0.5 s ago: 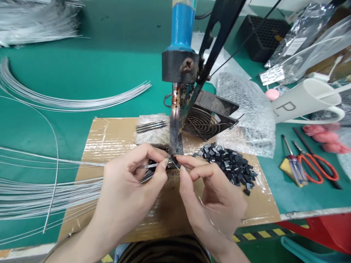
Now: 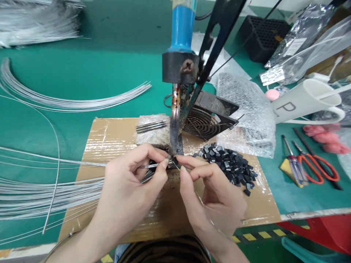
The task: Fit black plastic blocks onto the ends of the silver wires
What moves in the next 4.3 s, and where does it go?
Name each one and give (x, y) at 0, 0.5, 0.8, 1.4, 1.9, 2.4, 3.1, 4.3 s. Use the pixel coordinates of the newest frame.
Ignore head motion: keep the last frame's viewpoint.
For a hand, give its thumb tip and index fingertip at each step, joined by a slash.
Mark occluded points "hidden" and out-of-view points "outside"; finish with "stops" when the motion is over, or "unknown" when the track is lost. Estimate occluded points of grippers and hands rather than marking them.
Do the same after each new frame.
silver wire pair with black end block: (82, 162) (81, 163) (80, 163) (82, 164) (81, 168) (78, 164) (75, 178) (81, 180)
thin solder wire: (201, 200) (201, 201) (201, 201) (205, 201) (203, 205) (198, 204) (182, 223) (197, 206)
single curved silver wire: (55, 133) (55, 133) (55, 133) (55, 133) (55, 133) (55, 133) (55, 133) outside
left hand: (168, 163)/(167, 169) (167, 165)/(167, 170) (167, 164)/(168, 169) (166, 167)/(166, 172) (161, 173)/(164, 181) (15, 220)/(55, 194) (29, 160)/(66, 152) (86, 115)/(90, 111)
right hand: (183, 174)/(186, 184) (181, 176)/(184, 184) (181, 175)/(183, 182) (189, 174)/(191, 181) (178, 174)/(174, 177) (171, 178)/(171, 187) (157, 210)/(156, 223) (178, 185)/(174, 181)

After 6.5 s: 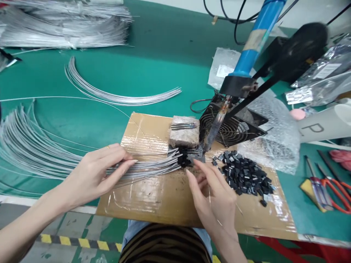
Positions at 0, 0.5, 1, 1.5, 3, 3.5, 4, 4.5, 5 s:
thin solder wire: (210, 199) (211, 203) (223, 211) (246, 199) (239, 195) (240, 196) (240, 195) (240, 192) (226, 206)
single curved silver wire: (65, 98) (65, 98) (65, 98) (77, 97) (103, 9) hidden hidden hidden hidden
bundle of silver wires with black end blocks: (77, 165) (85, 167) (85, 176) (93, 174) stops
pair of silver wires: hidden hidden hidden hidden hidden hidden hidden (109, 100) (113, 128)
left hand: (131, 161)/(131, 166) (155, 178)/(153, 157) (152, 182)/(158, 176) (141, 128)/(145, 134) (172, 56)/(172, 77) (150, 99)/(151, 102) (164, 101)/(163, 91) (156, 93)/(154, 98) (153, 169)/(144, 174)
right hand: (191, 173)/(193, 160) (193, 173)/(187, 165) (213, 180)/(195, 167) (245, 177)/(228, 190) (232, 172)/(222, 188) (229, 172)/(221, 190) (229, 170)/(221, 191) (254, 182)/(226, 184) (214, 186)/(201, 198)

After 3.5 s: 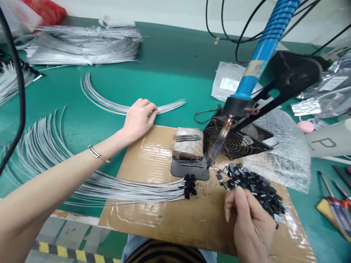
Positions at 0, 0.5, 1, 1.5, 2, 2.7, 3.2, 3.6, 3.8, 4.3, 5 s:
thin solder wire: (248, 216) (248, 215) (248, 211) (233, 226) (219, 221) (233, 222) (210, 224) (223, 220) (245, 212) (228, 201) (228, 200)
pair of silver wires: hidden hidden (119, 113) (122, 141) (125, 156) (125, 158) (125, 162) (119, 162) (126, 163) (138, 164) (138, 162)
left hand: (156, 110)/(157, 113) (169, 112)/(168, 103) (162, 106)/(160, 110) (158, 182)/(148, 187) (167, 190)/(158, 194) (193, 188)/(186, 199) (194, 186)/(188, 192) (192, 179)/(186, 187) (195, 179)/(187, 186) (201, 182)/(193, 191) (199, 185)/(193, 196)
right hand: (235, 188)/(227, 207) (235, 186)/(227, 208) (262, 201)/(233, 201) (219, 203)/(206, 215) (189, 196)/(190, 211) (216, 196)/(204, 207) (217, 214)/(182, 226) (250, 218)/(201, 231) (245, 197)/(219, 201) (206, 185)/(199, 178) (207, 184)/(205, 195)

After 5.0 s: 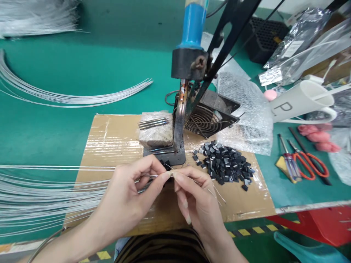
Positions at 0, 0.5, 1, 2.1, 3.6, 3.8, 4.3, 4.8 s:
thin solder wire: (197, 183) (198, 184) (199, 186) (195, 185) (197, 185) (197, 187) (223, 191) (229, 183)
left hand: (168, 175)/(165, 187) (169, 173)/(165, 185) (166, 172)/(164, 182) (165, 173)/(165, 180) (168, 174)/(166, 181) (169, 175)/(167, 182) (166, 172)/(167, 176) (166, 174)/(166, 179)
right hand: (176, 172)/(175, 184) (178, 172)/(172, 177) (178, 172)/(173, 182) (175, 173)/(170, 175) (178, 174)/(175, 178) (178, 174)/(172, 180) (198, 155)/(197, 151) (200, 155)/(202, 154)

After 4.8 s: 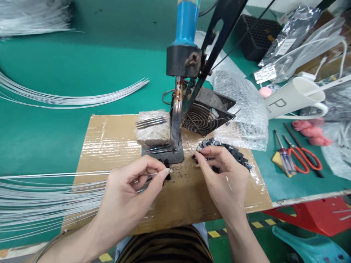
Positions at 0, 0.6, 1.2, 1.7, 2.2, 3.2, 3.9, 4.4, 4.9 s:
thin solder wire: (227, 179) (214, 182) (210, 183) (211, 189) (205, 198) (210, 189) stops
pair of silver wires: (78, 174) (82, 170) (85, 162) (86, 161) (85, 157) (86, 150) (86, 149) (85, 149) (82, 149)
small black plastic block: (195, 156) (181, 170) (177, 173) (177, 168) (173, 164) (175, 152) stops
left hand: (164, 172)/(165, 177) (166, 171)/(167, 177) (171, 173)/(173, 181) (172, 170)/(173, 177) (170, 163)/(169, 171) (169, 154)/(168, 158) stops
right hand: (197, 152)/(200, 152) (183, 165)/(180, 165) (180, 168)/(176, 167) (197, 166)/(178, 160) (189, 173)/(189, 183) (187, 165)/(193, 177) stops

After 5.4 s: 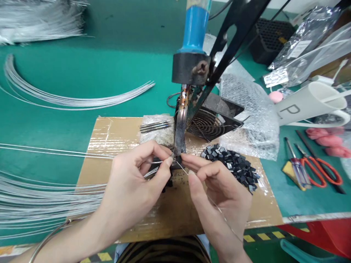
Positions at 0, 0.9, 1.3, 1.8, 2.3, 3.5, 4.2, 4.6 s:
thin solder wire: (214, 204) (213, 205) (213, 205) (212, 207) (211, 208) (208, 208) stops
right hand: (190, 174)/(195, 187) (189, 175)/(192, 186) (187, 177)/(193, 187) (186, 177)/(191, 188) (185, 177)/(189, 185) (184, 178)/(187, 184) stops

